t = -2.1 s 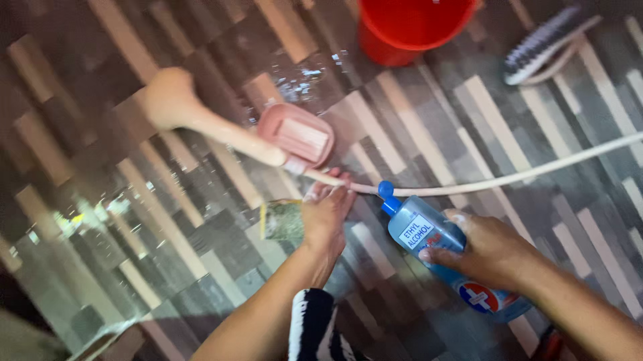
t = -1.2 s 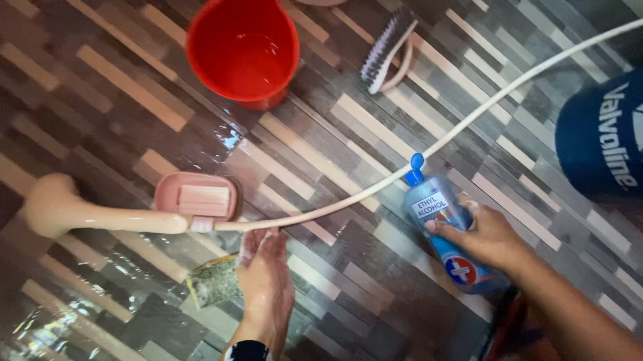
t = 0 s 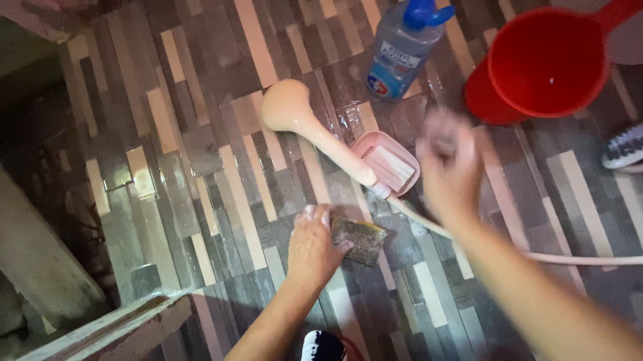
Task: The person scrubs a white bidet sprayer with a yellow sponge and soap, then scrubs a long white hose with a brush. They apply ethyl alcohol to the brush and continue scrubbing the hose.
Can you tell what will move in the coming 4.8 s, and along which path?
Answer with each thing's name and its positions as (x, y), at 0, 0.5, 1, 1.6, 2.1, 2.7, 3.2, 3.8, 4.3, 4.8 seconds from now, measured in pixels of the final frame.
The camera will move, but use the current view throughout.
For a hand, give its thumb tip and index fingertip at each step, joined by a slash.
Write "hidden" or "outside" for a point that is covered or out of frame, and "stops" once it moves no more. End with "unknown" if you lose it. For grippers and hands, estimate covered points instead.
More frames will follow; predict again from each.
yellow and green sponge: (358, 241) (428, 201) (393, 178) (376, 217) (376, 204) (379, 182) (381, 196) (425, 215) (381, 189) (300, 184)
white sprayer head with hose: (320, 135) (320, 135) (308, 153) (311, 156) (310, 153) (314, 154) (312, 156) (315, 154) (314, 146) (332, 137)
left hand: (348, 244)/(336, 210) (370, 213)/(362, 213) (364, 189)/(364, 191) (358, 181)/(368, 181) (358, 181)/(367, 183) (362, 184)/(370, 183) (360, 184)/(371, 183) (356, 186)/(374, 186) (382, 201)/(377, 188) (312, 187)/(305, 189)
right hand: (422, 146)/(433, 125) (430, 195)/(429, 182) (401, 176)/(389, 161) (397, 226)/(382, 211) (397, 219)/(380, 203) (391, 194)/(384, 179) (398, 211)/(390, 192) (439, 208)/(429, 200) (381, 219)/(398, 176) (403, 191)/(391, 168)

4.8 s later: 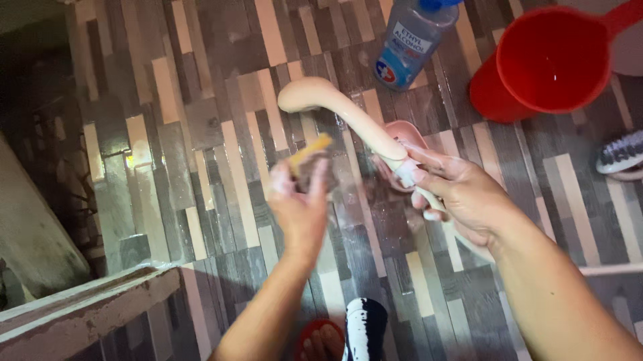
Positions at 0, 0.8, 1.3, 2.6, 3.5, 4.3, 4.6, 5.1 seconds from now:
yellow and green sponge: (309, 158) (404, 173) (388, 167) (389, 163) (353, 138) (373, 165) (378, 162) (396, 183)
white sprayer head with hose: (348, 110) (351, 106) (349, 102) (341, 109) (348, 128) (351, 125) stops
left hand: (321, 163)/(314, 164) (390, 184)/(403, 168) (387, 173)/(389, 162) (391, 182)/(407, 156) (358, 162)/(377, 138) (379, 187)/(406, 163) (371, 194)/(391, 155) (386, 193)/(386, 170)
right hand: (412, 175)/(402, 152) (424, 179)/(407, 176) (423, 183)/(407, 180) (408, 182)/(397, 181) (404, 189)/(397, 177) (409, 192)/(404, 180) (405, 189)/(398, 184) (409, 186)/(401, 182)

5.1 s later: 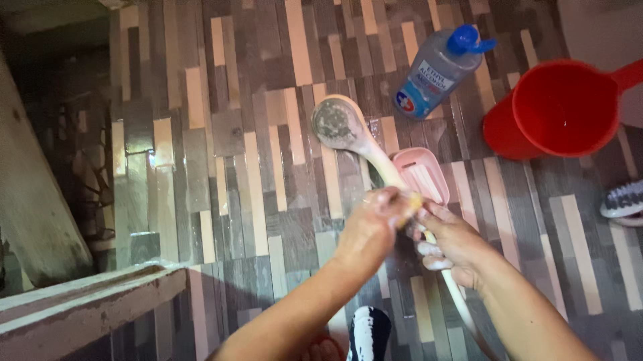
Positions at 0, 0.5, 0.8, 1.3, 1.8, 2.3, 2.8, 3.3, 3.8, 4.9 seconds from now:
yellow and green sponge: (408, 208) (418, 209) (369, 155) (384, 173) (401, 196) (367, 193) (351, 176) (334, 166) (374, 202) (362, 192)
white sprayer head with hose: (367, 147) (368, 145) (365, 143) (366, 152) (364, 151) (361, 152) (360, 155) (354, 158) (359, 156) (346, 155)
left hand: (397, 217)/(399, 194) (405, 206)/(415, 195) (388, 163)/(388, 155) (388, 179)/(395, 170) (396, 199)/(400, 194) (377, 196)/(371, 185) (360, 180)/(354, 170) (346, 170)/(345, 166) (380, 209)/(377, 195) (378, 211)/(385, 207)
right hand: (419, 211)/(411, 207) (417, 210)/(408, 202) (412, 211)/(408, 197) (411, 213)/(412, 198) (413, 215)/(407, 204) (407, 214)/(402, 198) (404, 218)/(398, 200) (400, 223)/(393, 206) (412, 210)/(400, 208) (400, 231)/(399, 225)

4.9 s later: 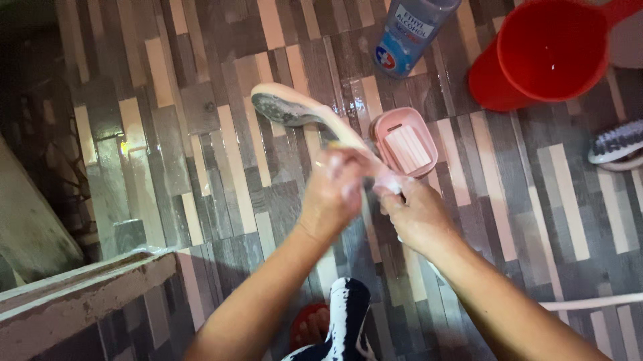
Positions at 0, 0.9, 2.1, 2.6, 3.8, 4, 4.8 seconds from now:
yellow and green sponge: (344, 155) (337, 138) (282, 97) (309, 110) (324, 97) (322, 105) hidden
white sprayer head with hose: (328, 116) (322, 101) (338, 121) (351, 136) (354, 137) (354, 142) (346, 126)
left hand: (361, 175)/(368, 170) (354, 168)/(368, 153) (309, 118)/(328, 90) (333, 142)/(350, 112) (347, 146)/(354, 113) (345, 152)/(358, 124) (352, 89)/(362, 89)
right hand: (385, 195)/(385, 190) (375, 155)/(376, 176) (376, 173)/(363, 195) (373, 201)/(383, 192) (373, 197)/(383, 185) (374, 201)/(383, 194) (375, 198)/(390, 185)

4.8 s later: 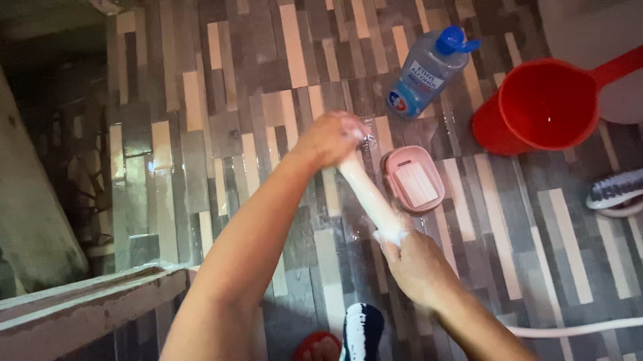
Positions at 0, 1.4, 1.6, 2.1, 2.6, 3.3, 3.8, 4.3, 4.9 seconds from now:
yellow and green sponge: hidden (338, 166) (340, 163) (329, 138) (323, 138) (335, 154) (326, 148) (342, 163) (382, 207)
white sprayer head with hose: (352, 168) (349, 167) (357, 165) (360, 158) (359, 162) (356, 169) (354, 175) (348, 175) (344, 163)
left hand: (357, 135)/(366, 135) (374, 211)/(376, 174) (351, 189)/(346, 145) (323, 164)/(326, 117) (312, 161)/(324, 117) (363, 178)/(373, 170) (347, 180)/(366, 166) (352, 193)/(376, 174) (370, 230)/(405, 206)
right hand: (381, 238)/(395, 224) (377, 233)/(379, 224) (381, 224)/(387, 231) (384, 222)/(386, 229) (386, 229)/(385, 231) (378, 234)/(386, 223) (390, 238)/(387, 235) (386, 237)/(382, 233) (389, 238)/(388, 231)

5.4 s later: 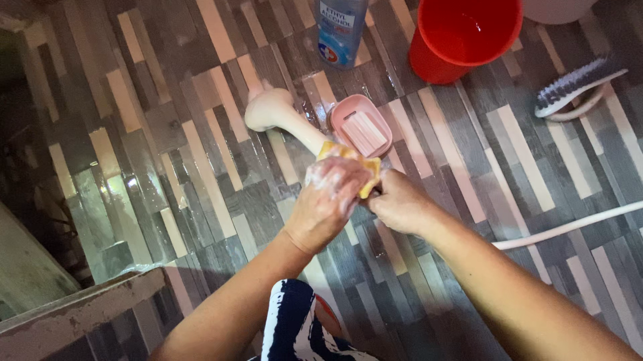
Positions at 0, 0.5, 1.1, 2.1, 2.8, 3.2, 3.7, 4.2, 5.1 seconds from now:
yellow and green sponge: (352, 168) (347, 173) (284, 138) (294, 118) (316, 180) (289, 134) (291, 143) (302, 127) (275, 115)
white sprayer head with hose: (300, 128) (296, 127) (306, 138) (314, 138) (274, 156) (290, 148) (288, 145) (319, 143) (333, 132)
left hand: (360, 192)/(367, 174) (351, 206)/(365, 175) (279, 157)/(275, 125) (300, 134)/(298, 119) (326, 200)/(334, 183) (297, 148)/(305, 144) (289, 158)/(304, 138) (318, 167)/(327, 139) (279, 122)/(273, 103)
right hand: (359, 199)/(359, 201) (361, 209)/(359, 200) (356, 182)/(347, 179) (349, 182)/(344, 185) (337, 212)/(347, 201) (324, 204)/(338, 190) (307, 180)/(321, 177) (333, 186)/(349, 175) (337, 167)/(352, 166)

